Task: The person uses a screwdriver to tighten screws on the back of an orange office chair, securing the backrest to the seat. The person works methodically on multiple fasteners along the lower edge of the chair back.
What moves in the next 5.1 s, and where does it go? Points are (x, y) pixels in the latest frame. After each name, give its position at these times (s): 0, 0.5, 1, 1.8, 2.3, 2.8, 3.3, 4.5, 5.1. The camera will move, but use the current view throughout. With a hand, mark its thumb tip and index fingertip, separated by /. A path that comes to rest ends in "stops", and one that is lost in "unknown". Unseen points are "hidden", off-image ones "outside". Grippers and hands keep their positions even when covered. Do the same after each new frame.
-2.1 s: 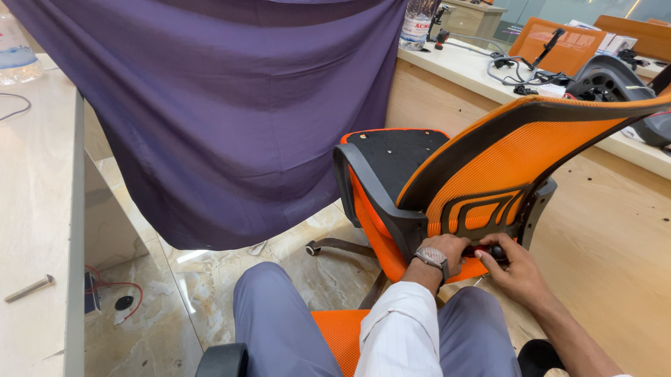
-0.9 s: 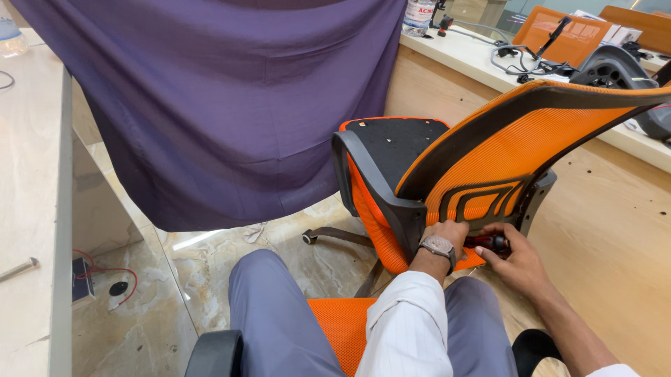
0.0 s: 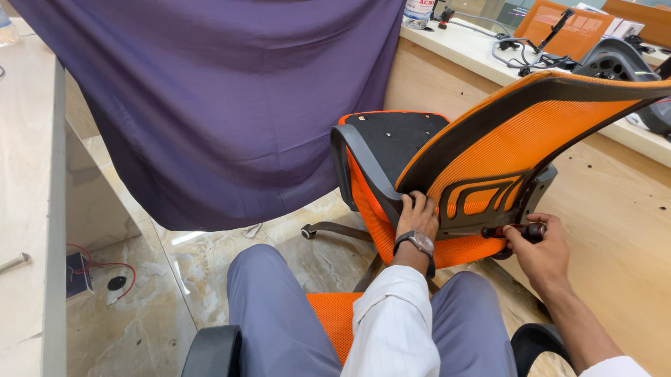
orange mesh-back office chair: (477, 171) (471, 174) (465, 173) (460, 163) (445, 161) (454, 168) (434, 162) (394, 169) (380, 167)
red and black screwdriver: (501, 232) (473, 250) (451, 255) (422, 261) (420, 252) (456, 249) (427, 258) (506, 247) (493, 248)
left hand: (429, 225)/(427, 213) (416, 223)/(424, 213) (415, 220)/(424, 210) (402, 210)/(389, 177) (404, 194)/(358, 169) (391, 204)/(352, 174) (363, 189)/(324, 162) (431, 233)/(420, 242) (409, 242)/(398, 240)
right hand: (509, 227)/(528, 219) (487, 223)/(487, 226) (407, 229)/(416, 218) (402, 212)/(412, 214) (394, 213)/(395, 216) (462, 206)/(465, 216) (432, 221)/(434, 223) (533, 235)/(539, 234) (512, 241)/(512, 241)

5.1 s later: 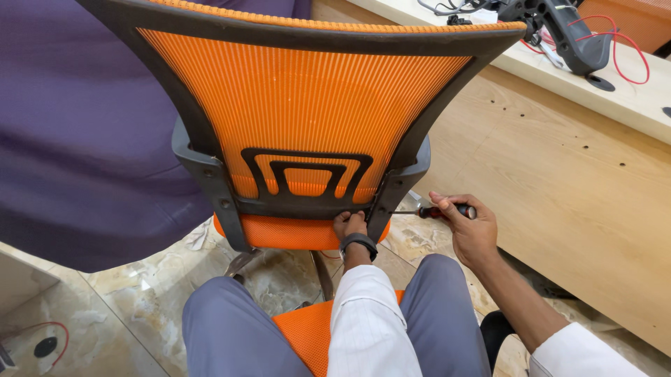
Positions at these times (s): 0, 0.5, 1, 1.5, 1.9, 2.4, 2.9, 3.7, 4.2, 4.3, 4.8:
orange mesh-back office chair: (307, 145) (305, 160) (325, 156) (310, 151) stops
red and black screwdriver: (430, 213) (431, 212) (440, 214) (452, 220) (444, 211) (447, 207) (444, 209) (448, 206) (439, 207) (437, 207) (428, 207)
left hand: (360, 212)/(349, 212) (358, 227)/(361, 226) (421, 212)/(416, 194) (438, 232)/(442, 214) (438, 216)/(441, 206) (442, 222)/(440, 204) (441, 222)/(436, 201) (441, 216)/(441, 196) (436, 218)/(434, 203) (432, 215)/(431, 198) (385, 198)/(380, 182)
right hand: (447, 202)/(447, 201) (443, 205)/(445, 203) (447, 208)/(453, 206) (448, 212)/(450, 213) (436, 211)/(444, 200) (453, 201)/(461, 192) (453, 206)/(454, 194) (446, 204)/(446, 196) (443, 200)/(453, 198) (432, 207)/(443, 194) (441, 206)/(438, 204)

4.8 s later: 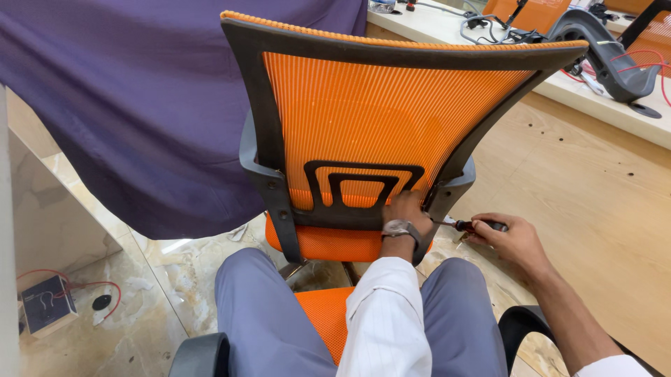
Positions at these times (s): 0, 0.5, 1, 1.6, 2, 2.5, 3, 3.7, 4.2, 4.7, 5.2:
red and black screwdriver: (465, 225) (463, 229) (469, 230) (478, 224) (487, 219) (473, 217) (472, 220) (469, 218) (479, 220) stops
left hand: (422, 213)/(418, 197) (346, 205)/(316, 223) (472, 244)/(473, 228) (467, 228)/(474, 213) (478, 235)/(479, 217) (477, 230)/(471, 215) (472, 230)/(471, 214) (459, 230)/(461, 215) (461, 230)/(458, 218) (470, 227)/(473, 212) (468, 231)/(475, 217)
right hand: (479, 225)/(475, 223) (471, 234)/(466, 224) (473, 219)/(477, 225) (466, 221)/(474, 218) (478, 216)/(479, 217) (478, 222)/(483, 205) (474, 222)/(480, 209) (473, 223)/(476, 210) (473, 215)/(479, 207) (479, 214)/(485, 193) (478, 217)/(490, 199)

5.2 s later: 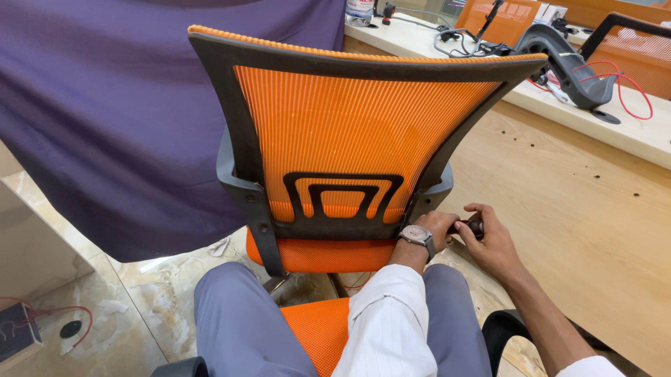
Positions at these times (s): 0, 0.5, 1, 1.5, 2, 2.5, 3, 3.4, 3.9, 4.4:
red and black screwdriver: (460, 227) (447, 222) (441, 228) (443, 230) (438, 229) (442, 227) (455, 228) (455, 234) (446, 235) (480, 215)
left hand: (451, 238)/(457, 224) (445, 233)/(444, 218) (443, 231)/(437, 222) (445, 242)/(442, 224) (440, 235)/(440, 226) (444, 233)/(441, 225) (452, 232)/(456, 223) (449, 241)/(449, 228) (445, 243)/(442, 227) (358, 219)/(341, 216)
right hand: (458, 224)/(469, 206) (453, 226)/(456, 211) (450, 225)/(450, 214) (457, 215)/(465, 207) (447, 222)/(451, 216) (455, 217)/(454, 214) (453, 227)/(460, 208) (458, 219)/(455, 239) (451, 241)/(457, 234) (504, 223)/(506, 218)

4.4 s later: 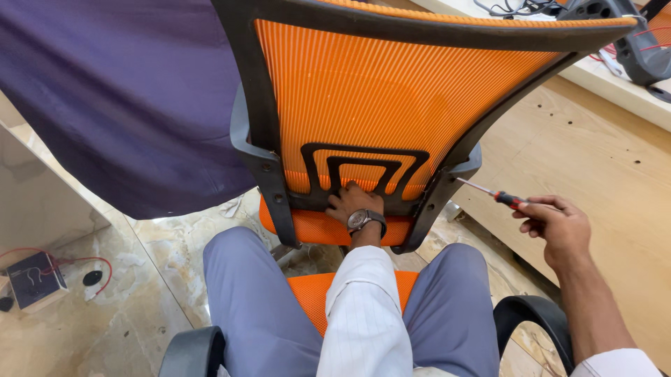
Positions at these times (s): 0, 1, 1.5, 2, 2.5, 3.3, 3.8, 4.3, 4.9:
orange mesh-back office chair: (365, 139) (339, 148) (344, 148) (352, 141) (353, 142) (353, 136) stops
red and black screwdriver: (501, 197) (472, 196) (459, 200) (454, 206) (450, 212) (455, 221) (462, 220) (465, 215) (468, 208)
left hand: (370, 195)/(353, 192) (371, 207)/(363, 218) (361, 206)/(345, 228) (360, 194)/(329, 218) (369, 204)/(326, 221) (414, 201)/(411, 197) (434, 214)/(434, 207) (454, 220)/(457, 208) (457, 207)/(460, 202)
right hand: (527, 207)/(528, 202) (470, 189)/(465, 181) (450, 191)/(449, 184) (448, 210)/(450, 184) (448, 220)/(443, 194) (470, 232)/(462, 218) (478, 234)/(470, 220) (468, 224)/(475, 196) (461, 212)/(469, 198)

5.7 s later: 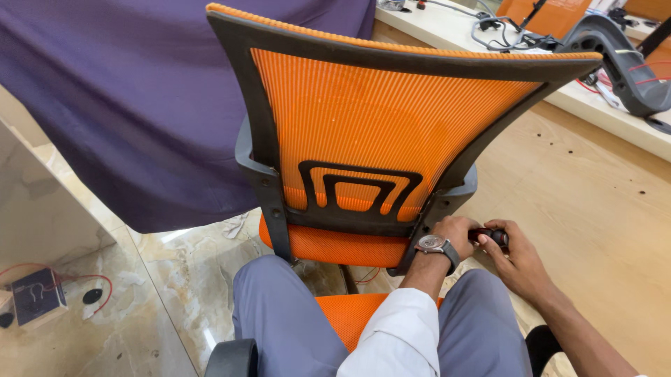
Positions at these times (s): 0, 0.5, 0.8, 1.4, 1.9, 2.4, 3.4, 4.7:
red and black screwdriver: (478, 235) (468, 230) (469, 231) (460, 241) (456, 241) (457, 243) (468, 244) (474, 235)
left hand: (476, 241)/(482, 227) (466, 238)/(469, 224) (464, 239)/(470, 223) (450, 233)/(449, 235) (457, 239)/(457, 238) (455, 235)/(455, 237) (467, 229)/(463, 240) (471, 224)/(473, 236)
right hand: (484, 239)/(488, 226) (468, 237)/(468, 223) (472, 238)/(474, 222) (470, 264)/(465, 250) (470, 251)/(473, 242) (475, 238)/(471, 256) (470, 253)/(471, 233) (482, 246)/(481, 226)

